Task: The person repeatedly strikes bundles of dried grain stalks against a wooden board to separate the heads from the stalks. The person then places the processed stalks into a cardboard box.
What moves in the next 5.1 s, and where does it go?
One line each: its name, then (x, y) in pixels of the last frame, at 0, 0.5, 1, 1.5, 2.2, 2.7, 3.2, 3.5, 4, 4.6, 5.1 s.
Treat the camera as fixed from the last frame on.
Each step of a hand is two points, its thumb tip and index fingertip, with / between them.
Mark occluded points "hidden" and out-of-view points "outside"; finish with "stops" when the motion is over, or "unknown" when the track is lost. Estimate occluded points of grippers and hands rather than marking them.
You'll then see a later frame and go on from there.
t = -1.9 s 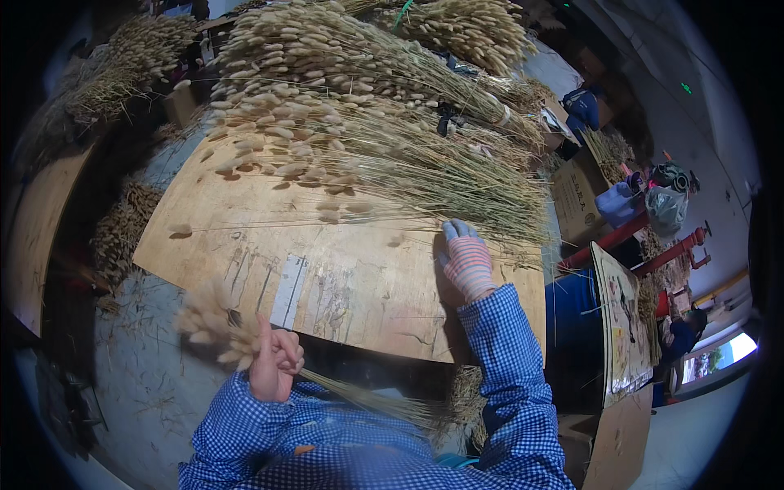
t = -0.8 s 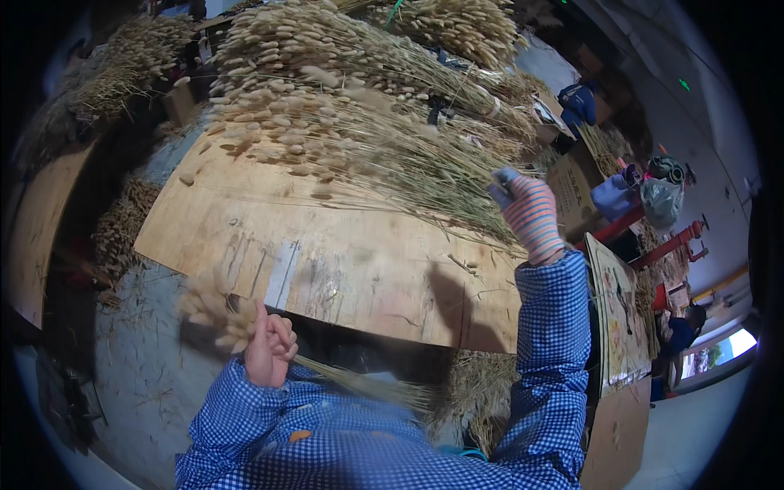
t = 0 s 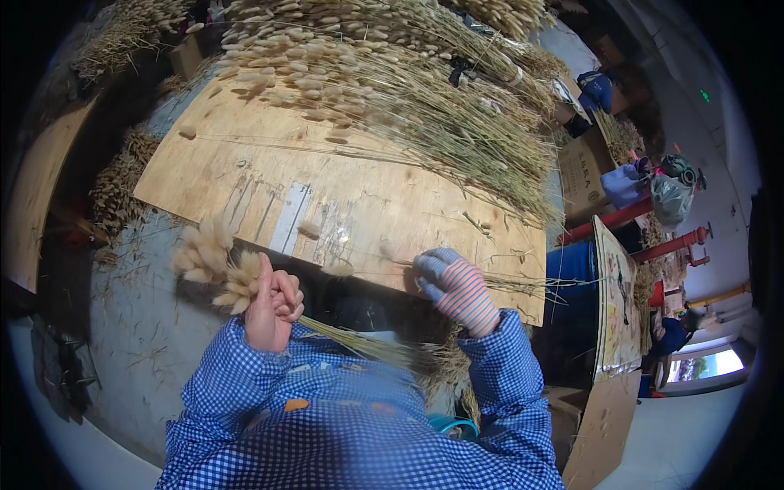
bunch of dried bunny tail grass: (241, 282) (269, 287) (286, 275) (210, 314) (133, 303) (146, 270) (280, 251) (256, 248) (215, 274) (195, 264) (209, 259)
few dried bunny tail stalks: (459, 274) (443, 268) (456, 269) (440, 255) (456, 255) (444, 258) (397, 237) (357, 244) (402, 266) (404, 320) hidden
left hand: (259, 256)/(281, 300) (299, 267)/(329, 284) (319, 260)/(332, 281) (220, 283)/(245, 310) (139, 281)/(149, 297) (160, 254)/(166, 257) (321, 246)/(341, 244) (302, 246)/(319, 221) (232, 244)/(258, 269) (204, 237)/(228, 267) (221, 236)/(240, 270)
right hand: (424, 281)/(423, 260) (385, 266)/(381, 247) (398, 267)/(397, 255) (487, 251)/(489, 241) (536, 256)/(529, 248) (447, 262)/(450, 237) (387, 244)/(384, 231) (360, 256)/(356, 244) (435, 272)/(439, 265) (561, 320)/(566, 314) (401, 158)/(401, 143)

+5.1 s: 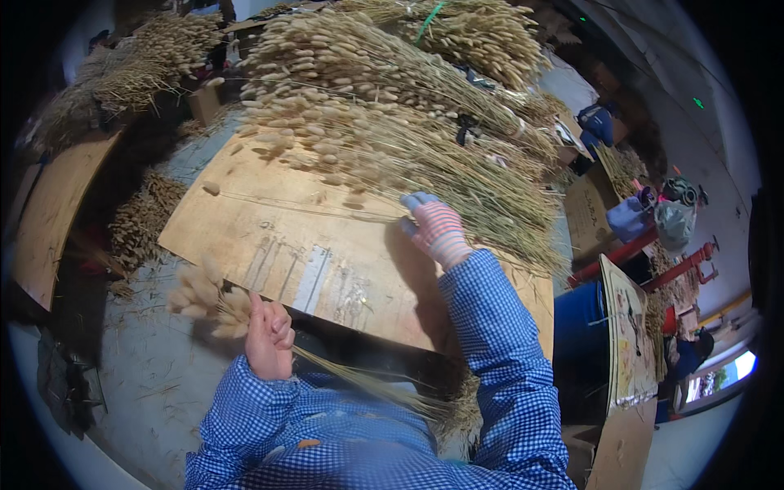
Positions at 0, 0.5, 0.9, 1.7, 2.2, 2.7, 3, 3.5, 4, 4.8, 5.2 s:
bunch of dried bunny tail grass: (236, 314) (240, 312) (244, 316) (272, 317) (266, 319) (234, 304) (231, 304) (225, 296) (227, 310) (135, 339) (127, 335)
few dried bunny tail stalks: hidden hidden hidden hidden hidden hidden hidden (398, 291) (439, 316) (382, 325) (386, 340)
left hand: (247, 293)/(266, 325) (252, 292)/(267, 325) (257, 296)/(271, 328) (288, 295)/(300, 333) (283, 297)/(296, 332) (250, 284)/(280, 301) (245, 284)/(280, 295) (249, 283)/(269, 274) (247, 294)/(256, 320) (138, 317)/(150, 334) (132, 315)/(138, 330)
right hand: (413, 221)/(413, 206) (475, 235)/(474, 228) (508, 239)/(507, 230) (475, 271)/(470, 266) (414, 234)/(419, 229) (360, 221)/(361, 218) (349, 213)/(353, 200) (344, 288)/(335, 276) (353, 296)/(353, 289) (505, 274)/(506, 281) (556, 287)/(557, 294)

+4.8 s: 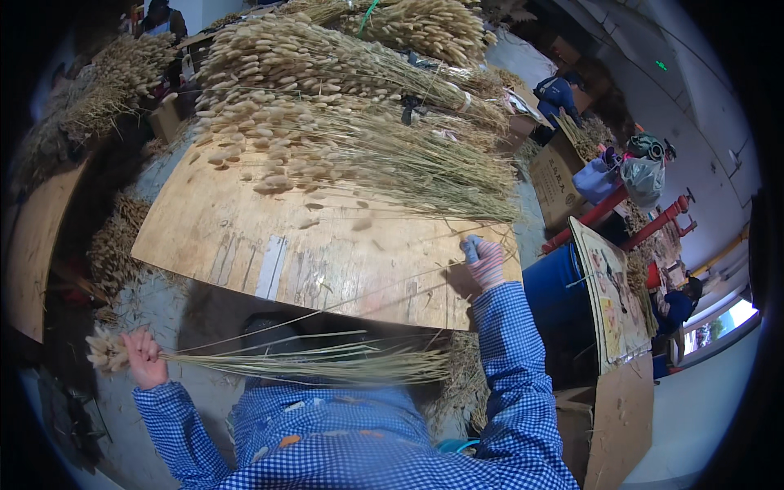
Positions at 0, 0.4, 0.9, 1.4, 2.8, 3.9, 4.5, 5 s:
bunch of dried bunny tail grass: (120, 352) (114, 351) (128, 234) (56, 227) (247, 341) (259, 300) (224, 318) (174, 341)
few dried bunny tail stalks: (343, 304) (350, 319) (362, 357) (331, 342) hidden hidden hidden hidden
few dried bunny tail stalks: hidden hidden (426, 245) (419, 257) (421, 243) (374, 244) (383, 244) (383, 244)
left hand: (121, 330)/(133, 345) (116, 332)/(123, 345) (139, 208)/(146, 230) (70, 185)/(77, 226) (255, 320)/(275, 349) (289, 291)/(305, 281) (238, 298)/(256, 329) (176, 320)/(202, 348)
right hand: (464, 242)/(466, 249) (521, 250)/(523, 257) (539, 263)/(534, 266) (479, 247)/(474, 227) (432, 251)/(434, 239) (349, 253)/(345, 248) (347, 295)/(348, 289) (482, 248)/(488, 252)

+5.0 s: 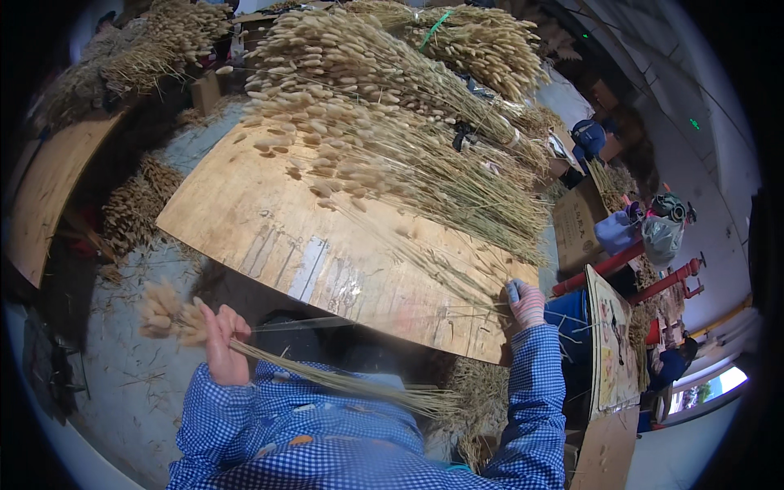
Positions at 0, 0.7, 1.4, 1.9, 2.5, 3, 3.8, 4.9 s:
bunch of dried bunny tail grass: (192, 325) (225, 299) (317, 255) (270, 273) (160, 300) (146, 302) (199, 303) (237, 271)
few dried bunny tail stalks: (429, 261) (434, 246) (393, 272) (411, 279) (425, 285) (425, 285) (414, 280) (414, 291)
left hand: (198, 303)/(221, 337) (239, 278)/(254, 314) (355, 262)/(368, 261) (305, 269)/(316, 268) (176, 280)/(187, 288) (153, 291)/(157, 307) (215, 291)/(222, 318) (264, 269)/(284, 284)
right hand: (508, 284)/(512, 288) (428, 242)/(428, 236) (383, 275)/(379, 264) (443, 286)/(443, 276) (495, 292)/(494, 285) (496, 287)/(502, 275) (441, 361)/(434, 332) (357, 302)/(351, 293)

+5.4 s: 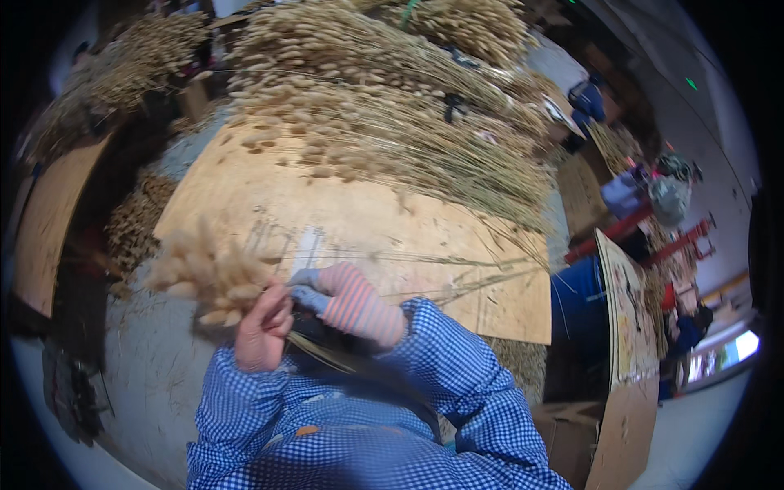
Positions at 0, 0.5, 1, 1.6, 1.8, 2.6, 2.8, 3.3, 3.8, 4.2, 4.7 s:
bunch of dried bunny tail grass: (235, 292) (218, 309) (221, 299) (220, 305) (209, 300) (163, 294) (172, 281) (240, 242) (256, 288) (252, 297) (251, 297)
few dried bunny tail stalks: (423, 261) (403, 262) (378, 275) (397, 296) (437, 300) (406, 329) hidden hidden hidden hidden hidden
few dried bunny tail stalks: hidden hidden hidden hidden hidden hidden hidden hidden hidden (431, 173) (448, 157)
left hand: (272, 287)/(281, 291) (242, 290)/(264, 306) (249, 287)/(272, 284) (249, 294)/(255, 307) (232, 291)/(244, 304) (178, 277)/(191, 292) (187, 265)/(196, 280) (267, 221)/(294, 237) (271, 264)/(299, 308) (266, 267)/(289, 303) (266, 273)/(289, 307)
right hand: (296, 292)/(294, 292) (362, 257)/(362, 244) (357, 263)/(350, 256) (303, 296)/(301, 278) (283, 311)/(287, 300) (568, 311)/(572, 318) (563, 284)/(563, 292) (322, 318)/(314, 308) (389, 302)/(380, 295) (476, 205)/(481, 192) (503, 191)/(502, 190)

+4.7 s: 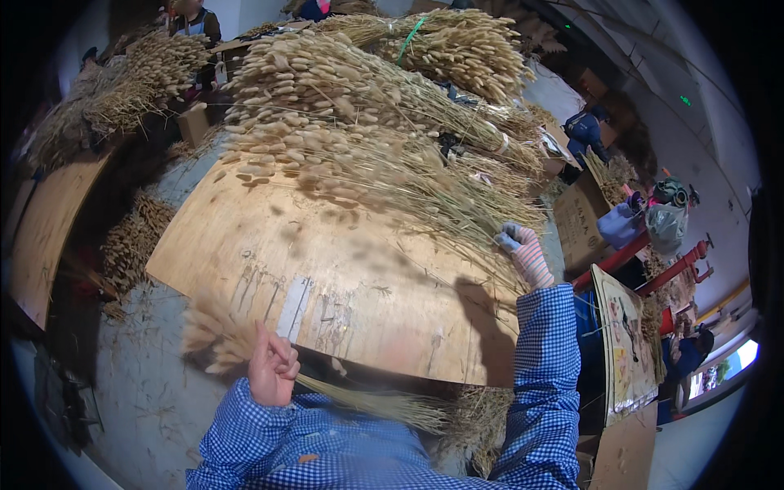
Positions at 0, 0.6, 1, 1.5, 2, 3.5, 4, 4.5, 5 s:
bunch of dried bunny tail grass: (239, 345) (227, 359) (223, 361) (229, 341) (223, 348) (206, 325) (237, 306) (236, 312) (222, 308)
few dried bunny tail stalks: (441, 202) (420, 228) (389, 256) (354, 285) (336, 351) (351, 268) (336, 300) (339, 316) (350, 312)
left hand: (254, 322)/(276, 357) (241, 335)/(265, 371) (235, 338)/(262, 370) (256, 330)/(277, 320) (238, 328)/(253, 367) (220, 305)/(253, 314) (266, 303)/(291, 296) (261, 303)/(287, 294) (244, 305)/(259, 291)
right hand: (497, 237)/(496, 236) (482, 245)/(478, 242) (423, 259)/(428, 244) (326, 302)/(322, 293) (348, 340)/(343, 336) (343, 272)/(342, 266) (325, 308)/(316, 296) (337, 322)/(332, 313) (388, 322)/(385, 314)

